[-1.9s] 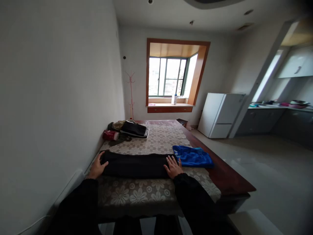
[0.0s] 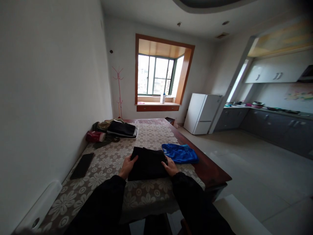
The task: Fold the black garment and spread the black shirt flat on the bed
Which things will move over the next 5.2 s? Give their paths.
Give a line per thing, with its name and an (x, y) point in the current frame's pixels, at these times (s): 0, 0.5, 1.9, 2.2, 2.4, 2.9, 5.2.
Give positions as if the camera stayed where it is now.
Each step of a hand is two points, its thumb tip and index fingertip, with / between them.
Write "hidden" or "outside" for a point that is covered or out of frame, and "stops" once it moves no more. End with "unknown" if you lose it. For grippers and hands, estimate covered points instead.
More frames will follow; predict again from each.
plain black garment: (148, 164) (156, 152) (172, 150) (173, 151) (174, 147) stops
black shirt with red logo: (122, 129) (122, 129) (122, 129) (122, 129) (122, 129) (122, 129) (135, 146)
left hand: (140, 156)/(140, 156) (144, 145)/(144, 142) (148, 156)/(149, 152) (148, 156)/(149, 151) (148, 156)/(150, 151) (149, 157)/(150, 151) (125, 146)/(133, 145)
right hand: (162, 162)/(163, 155) (171, 156)/(166, 153) (187, 139)/(188, 140) (189, 145)/(194, 143) (176, 147)/(175, 141) (164, 150)/(164, 145) (122, 150)/(117, 143)

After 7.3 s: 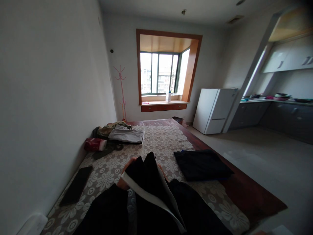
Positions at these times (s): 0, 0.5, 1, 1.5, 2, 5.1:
black shirt with red logo: (149, 185) (148, 187) (139, 184) (139, 162) (141, 160) (140, 181)
left hand: (140, 166)/(140, 164) (140, 167)/(140, 168) (118, 154)/(119, 155) (109, 160)/(106, 160) (113, 151)/(113, 149) (123, 158)/(123, 154)

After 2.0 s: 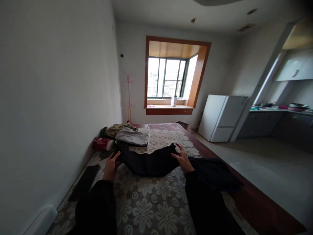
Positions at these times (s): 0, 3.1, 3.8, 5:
black shirt with red logo: (148, 163) (146, 183) (144, 160) (148, 162)
left hand: (120, 151)/(120, 149) (131, 158)/(130, 155) (112, 159)/(109, 155) (116, 159)/(117, 155)

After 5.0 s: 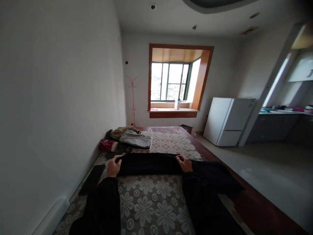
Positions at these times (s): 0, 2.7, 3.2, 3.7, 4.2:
black shirt with red logo: (149, 164) (148, 219) (148, 219) (147, 191) (147, 191)

